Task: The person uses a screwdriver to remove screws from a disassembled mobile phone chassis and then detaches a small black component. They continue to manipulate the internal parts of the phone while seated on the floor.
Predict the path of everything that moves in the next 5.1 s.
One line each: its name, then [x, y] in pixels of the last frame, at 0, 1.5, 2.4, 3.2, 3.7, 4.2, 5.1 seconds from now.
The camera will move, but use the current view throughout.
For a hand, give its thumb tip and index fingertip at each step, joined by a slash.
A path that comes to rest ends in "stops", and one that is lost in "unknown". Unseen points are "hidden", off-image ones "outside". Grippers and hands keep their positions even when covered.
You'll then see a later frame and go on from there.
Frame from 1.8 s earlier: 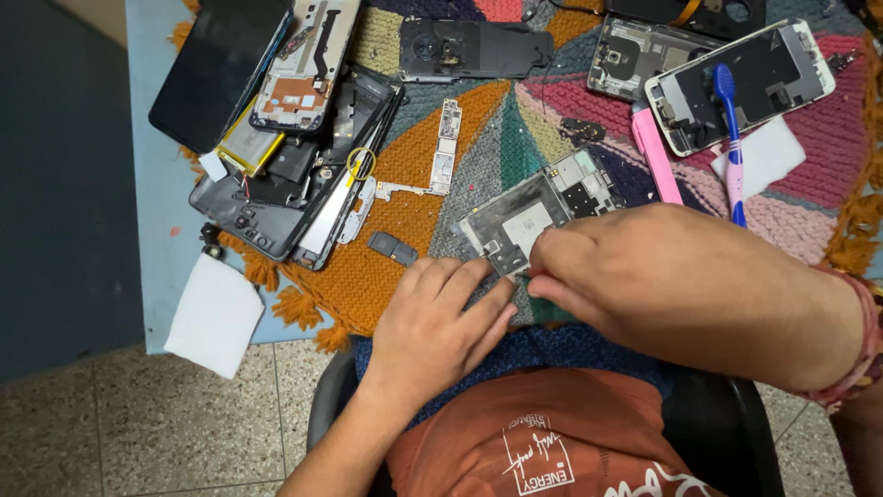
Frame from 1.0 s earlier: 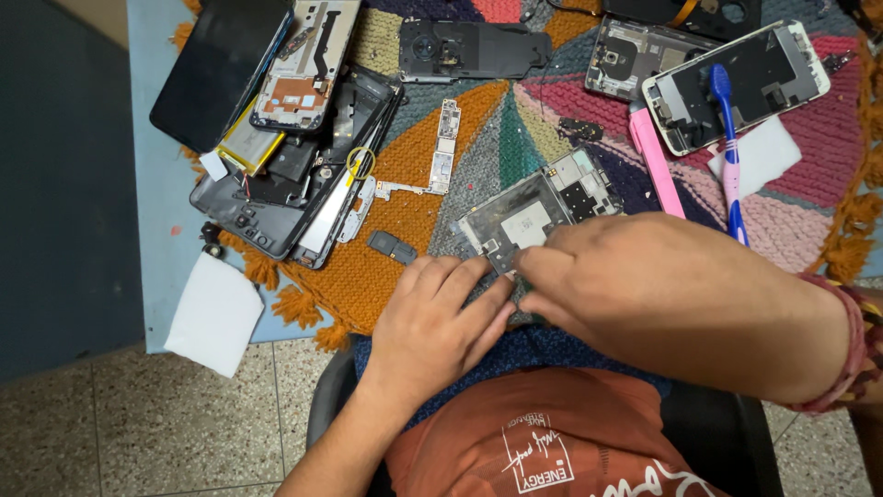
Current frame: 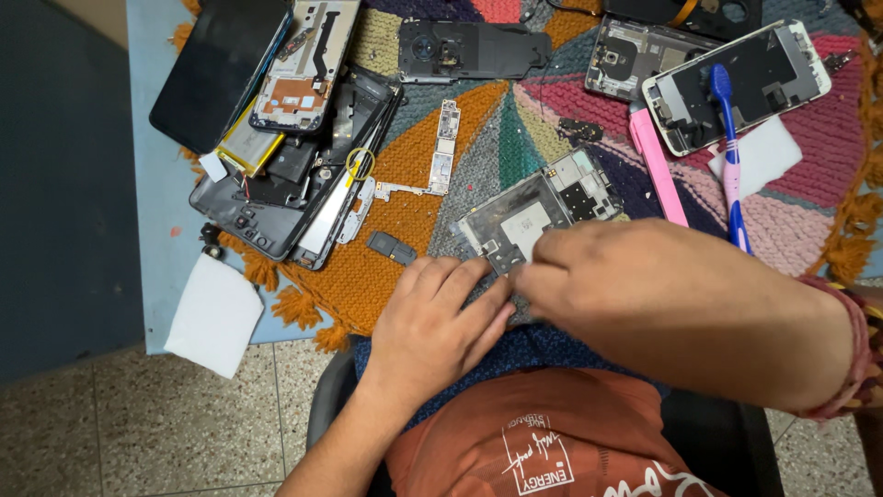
left hand: [508, 312]/[506, 278] [499, 323]/[492, 287] [506, 317]/[495, 294] [503, 319]/[494, 294] [504, 317]/[494, 293] [502, 323]/[488, 296] [502, 319]/[495, 292]
right hand: [578, 321]/[564, 294] [571, 351]/[554, 326] [571, 334]/[536, 290] [581, 336]/[550, 296] [561, 336]/[536, 292] [563, 334]/[545, 302] [582, 342]/[552, 299]

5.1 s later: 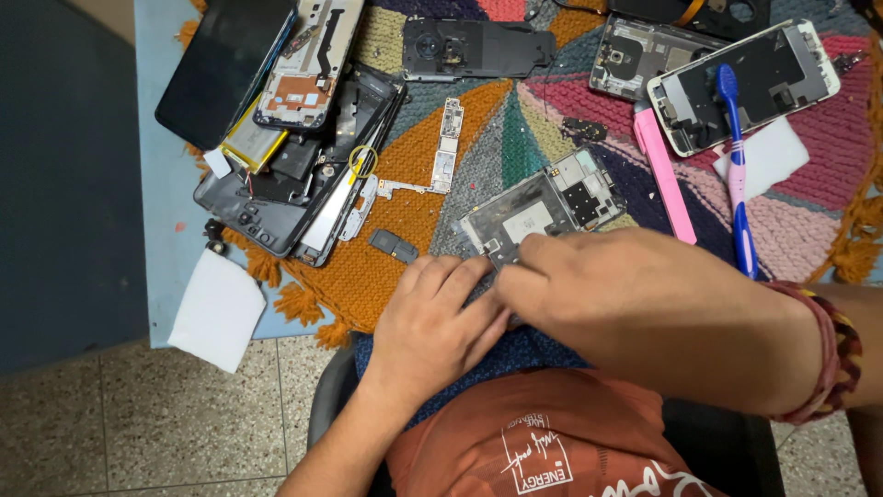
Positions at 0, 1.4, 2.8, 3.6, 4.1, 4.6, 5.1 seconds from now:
red-handled screwdriver: hidden [536, 256] [608, 219] [620, 252] [631, 234] [724, 220] [705, 235]
left hand: [505, 317]/[498, 290] [507, 312]/[502, 284] [505, 309]/[504, 284] [508, 312]/[512, 281] [505, 299]/[503, 272] [460, 283]/[463, 255] [402, 283]/[381, 251]
right hand: [585, 341]/[555, 297] [571, 323]/[552, 292] [602, 244]/[619, 172] [602, 270]/[655, 212] [610, 247]/[675, 194] [708, 225]/[800, 175] [687, 232]/[760, 171]

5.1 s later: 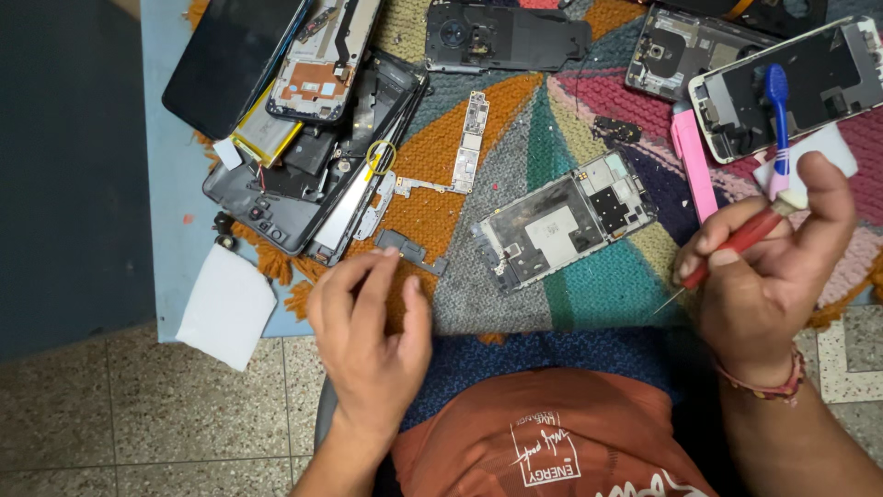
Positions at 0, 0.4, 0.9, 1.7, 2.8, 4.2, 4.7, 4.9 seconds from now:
red-handled screwdriver: [735, 243] [729, 228] [651, 140] [659, 150] [574, 268] [591, 262] stops
small black circuit board: [617, 130] [617, 130] [608, 132] [598, 153] [530, 307] [481, 263] stops
left hand: [413, 281]/[393, 249] [422, 280]/[378, 236] [433, 282]/[384, 237] [425, 284]/[403, 252] [523, 344]/[525, 334] [495, 303]/[468, 238] [491, 303]/[470, 243] [499, 295]/[476, 239]
right hand: [716, 239]/[802, 176] [699, 243]/[713, 172] [633, 142]/[623, 104] [627, 157]/[626, 118] [538, 288]/[529, 254] [549, 272]/[547, 237] stops

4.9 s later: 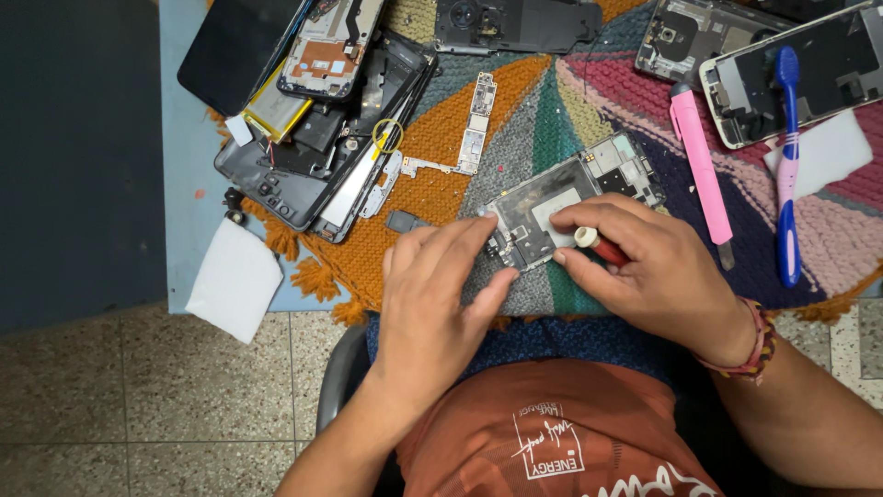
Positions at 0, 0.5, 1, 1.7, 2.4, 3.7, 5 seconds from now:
small black circuit board: [498, 247] [506, 245] [505, 242] [503, 239] [499, 235] [491, 227] [491, 223]
left hand: [511, 277]/[489, 219] [520, 273]/[502, 219] [520, 275]/[498, 238] [508, 278]/[483, 230] [512, 257]/[492, 218] [498, 244]/[481, 206] [477, 245]/[480, 224]

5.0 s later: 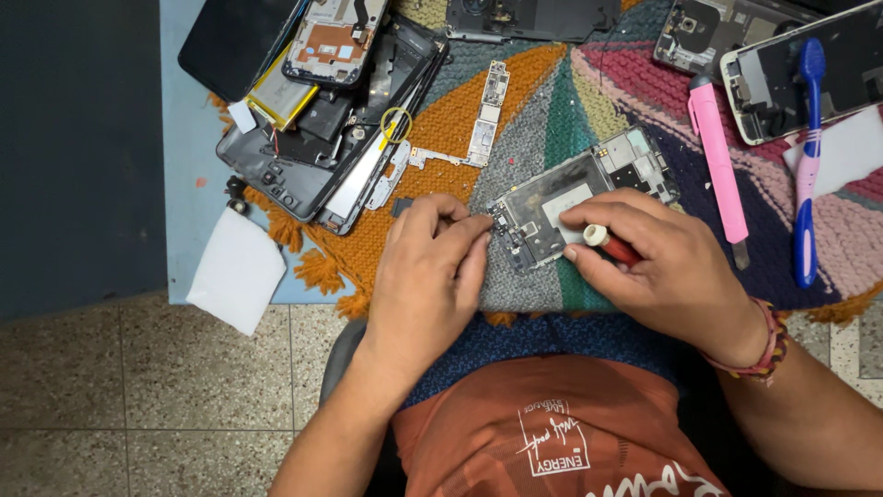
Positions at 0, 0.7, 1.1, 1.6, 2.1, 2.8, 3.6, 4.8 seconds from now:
left hand: [483, 244]/[487, 222] [490, 242]/[486, 209] [495, 243]/[488, 210] [500, 247]/[502, 214] [499, 244]/[499, 213] [505, 237]/[502, 207] [498, 232]/[496, 194] [508, 236]/[498, 194]

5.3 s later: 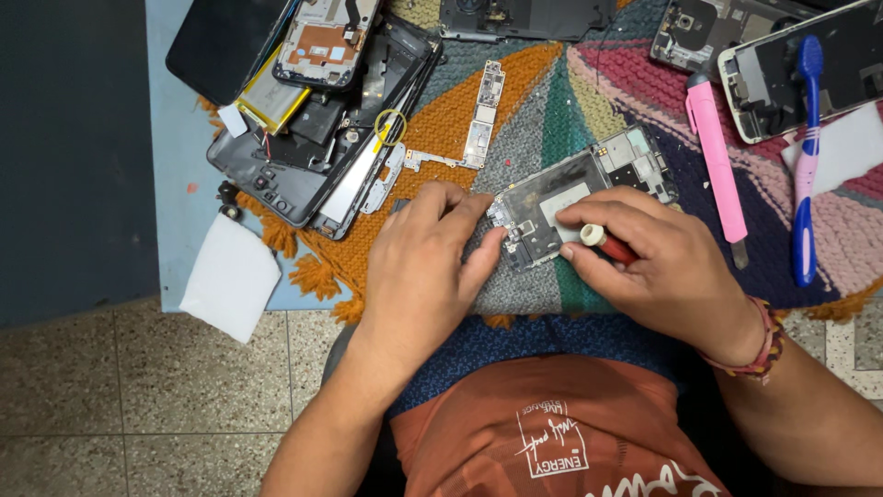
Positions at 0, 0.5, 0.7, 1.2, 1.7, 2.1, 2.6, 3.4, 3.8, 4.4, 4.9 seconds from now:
red-handled screwdriver: [608, 244] [609, 244] [609, 244] [608, 243] [610, 244] [609, 243] [610, 243] [608, 245] [601, 250] [585, 264] [567, 264]
left hand: [500, 237]/[487, 200] [493, 244]/[477, 206] [497, 240]/[479, 205] [500, 236]/[486, 205] [504, 235]/[486, 200] [503, 233]/[477, 189] [505, 236]/[495, 217] [506, 234]/[495, 219] [504, 237]/[493, 222] [506, 245]/[505, 220] [508, 255]/[508, 219]
right hand: [564, 255]/[565, 218] [566, 255]/[565, 216] [565, 256]/[564, 217] [563, 253]/[564, 217] [565, 254]/[565, 215] [564, 254]/[564, 215] [565, 255]/[565, 216] [565, 256]/[564, 217] [562, 260]/[558, 222] [561, 267]/[550, 237] [556, 266]/[534, 234]

